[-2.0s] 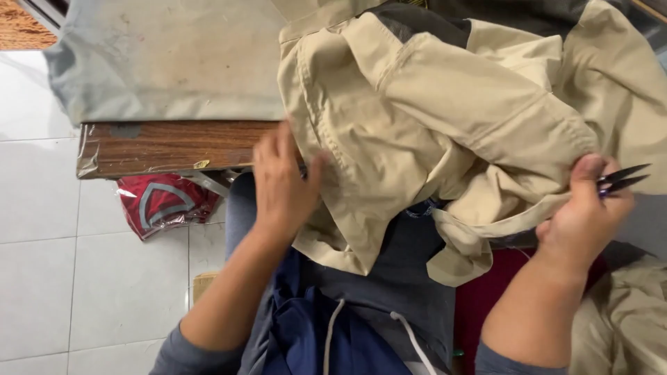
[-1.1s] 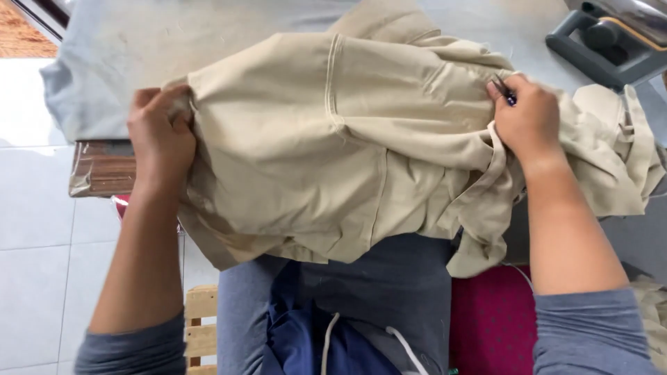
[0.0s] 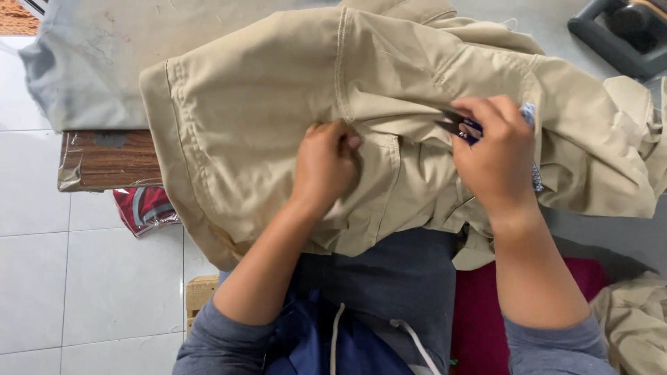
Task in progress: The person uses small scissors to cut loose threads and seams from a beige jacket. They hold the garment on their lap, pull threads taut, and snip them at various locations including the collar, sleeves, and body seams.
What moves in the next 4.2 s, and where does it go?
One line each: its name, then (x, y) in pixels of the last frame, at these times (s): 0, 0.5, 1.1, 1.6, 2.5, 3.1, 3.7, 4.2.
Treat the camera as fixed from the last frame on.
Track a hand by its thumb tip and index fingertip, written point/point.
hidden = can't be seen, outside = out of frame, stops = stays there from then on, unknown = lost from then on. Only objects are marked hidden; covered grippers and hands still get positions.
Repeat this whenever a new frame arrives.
blue thread snips with lanyard: (463, 127) (375, 189) (366, 175) (374, 181) (435, 118) (432, 116) (445, 139) (399, 189)
left hand: (358, 141)/(352, 144) (332, 158)/(335, 158) (339, 167)/(330, 154) (339, 169)/(328, 157) unknown
right hand: (453, 118)/(453, 105) (375, 170)/(353, 190) (367, 166)/(359, 191) (377, 173)/(375, 203) (408, 123)/(410, 97) (402, 120)/(405, 104) (418, 133)/(431, 116) (406, 177)/(380, 188)

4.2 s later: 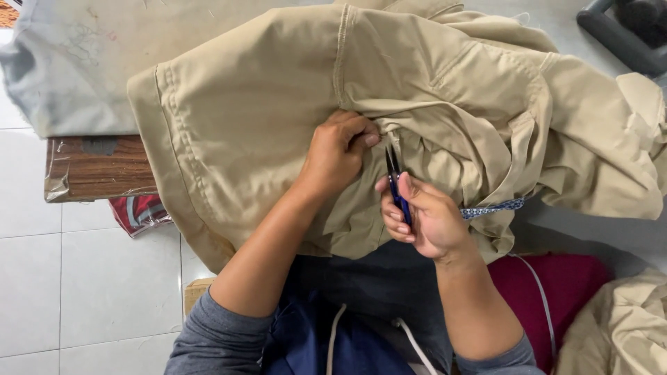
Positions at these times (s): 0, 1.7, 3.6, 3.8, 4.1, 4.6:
beige jacket: (391, 125) (381, 123) (381, 123) (381, 123) (381, 123) (372, 123)
blue thread snips with lanyard: (397, 184) (430, 159) (498, 126) (500, 143) (438, 168) (424, 163)
right hand: (404, 171)/(377, 183) (422, 163)/(412, 145) (488, 127)/(489, 107) (496, 143)/(492, 121) (407, 156)/(419, 151) (397, 162)/(406, 155)

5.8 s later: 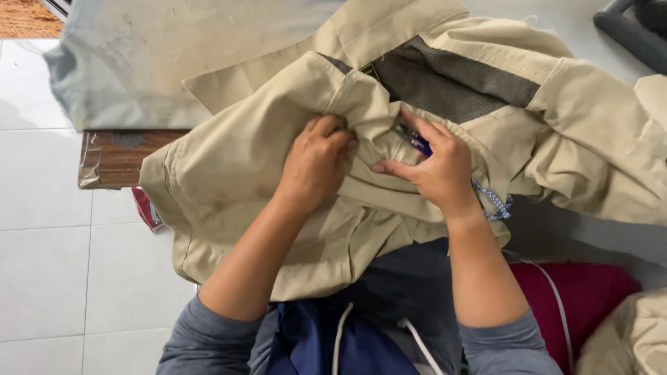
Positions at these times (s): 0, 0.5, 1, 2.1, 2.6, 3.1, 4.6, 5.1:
beige jacket: (380, 151) (379, 148) (382, 154) (403, 165) (383, 145) (359, 120) (362, 93) (374, 100)
blue thread snips with lanyard: (419, 143) (455, 150) (434, 137) (510, 189) hidden hidden (493, 95) (559, 91)
left hand: (351, 135)/(349, 134) (268, 114)/(277, 122) (185, 116)/(134, 76) (311, 301)/(312, 306) unknown
right hand: (375, 167)/(405, 108) (434, 144)/(445, 126) (413, 137)/(432, 114) (472, 164)/(508, 193) unknown

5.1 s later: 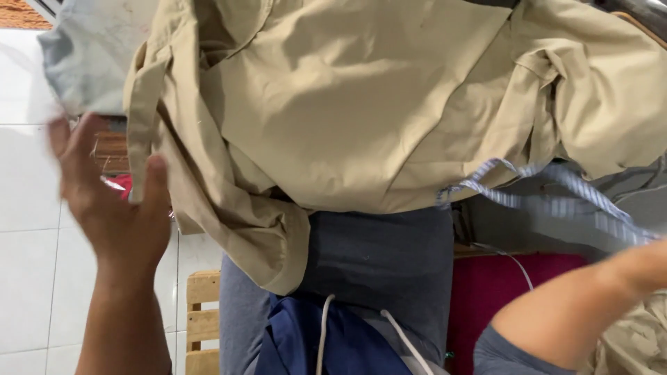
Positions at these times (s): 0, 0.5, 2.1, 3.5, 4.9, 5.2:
beige jacket: (365, 115) (369, 114) (301, 136) (280, 131) (292, 139) (281, 141)
blue thread snips with lanyard: (530, 107) (592, 104) (491, 139) (492, 239) (544, 97) (529, 47)
left hand: (152, 151)/(96, 119) (259, 66)/(229, 81) unknown
right hand: (645, 140)/(643, 144) (568, 98)/(570, 97) (484, 137)/(484, 139) (474, 219)/(469, 220) (549, 97)/(519, 84) (496, 59)/(524, 34)

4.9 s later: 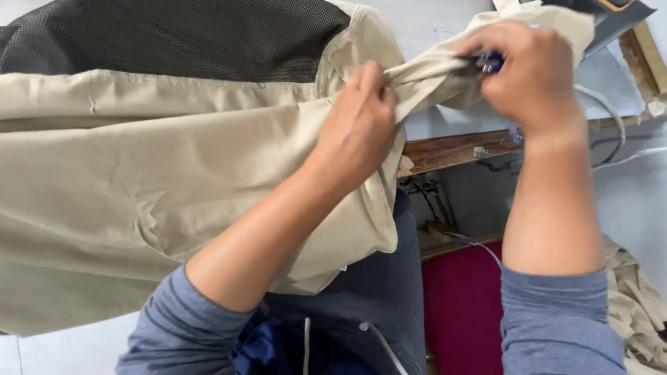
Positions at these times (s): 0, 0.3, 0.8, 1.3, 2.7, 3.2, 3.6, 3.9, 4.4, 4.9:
blue thread snips with lanyard: (486, 63) (466, 10) (411, 140) (478, 171) (519, 219) (421, 206) (413, 202) (415, 201) (416, 193) (444, 196)
left hand: (391, 126)/(379, 107) (376, 90)/(375, 79) (372, 103)/(372, 96) (390, 149)/(396, 109) (394, 165)/(418, 129) (396, 161)/(396, 155) (396, 156)/(391, 154) (399, 151)/(394, 150) (393, 169)/(396, 158) (394, 149)/(397, 150)
right hand: (491, 62)/(458, 52) (433, 27)/outside (376, 132)/(386, 106) (443, 147)/(442, 155) (507, 203)/(530, 189) (424, 208)/(401, 199) (438, 186)/(391, 203) (425, 186)/(397, 202) (427, 180)/(400, 196) (454, 189)/(423, 198)

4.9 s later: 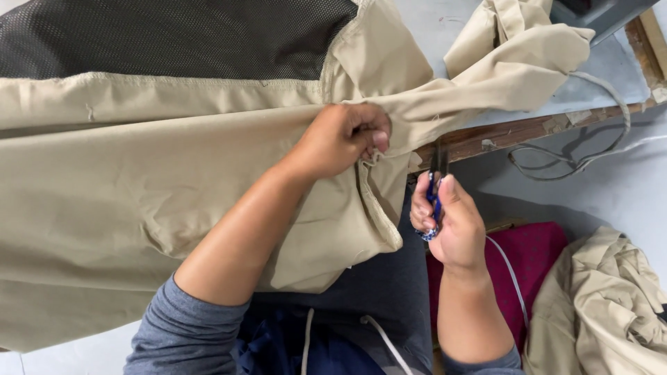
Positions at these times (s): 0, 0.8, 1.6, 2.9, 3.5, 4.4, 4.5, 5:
beige jacket: (224, 151) (224, 152) (222, 153) (206, 148) (211, 147) stops
blue thread snips with lanyard: (437, 185) (398, 161) (392, 159) (414, 167) (428, 122) (426, 115) (427, 113) (422, 122)
left hand: (386, 139)/(389, 140) (394, 132)/(388, 125) (398, 145)/(389, 142) outside (383, 179)/(368, 148) (377, 156)/(374, 153) (369, 147)/(368, 146) (385, 153)/(385, 154)
right hand: (447, 178)/(416, 188) (393, 165)/(404, 154) (388, 167)/(402, 157) (374, 158)/(394, 159) (392, 124)/(392, 135) (386, 122)/(392, 124) (385, 121)/(392, 124) (391, 125)/(396, 128)

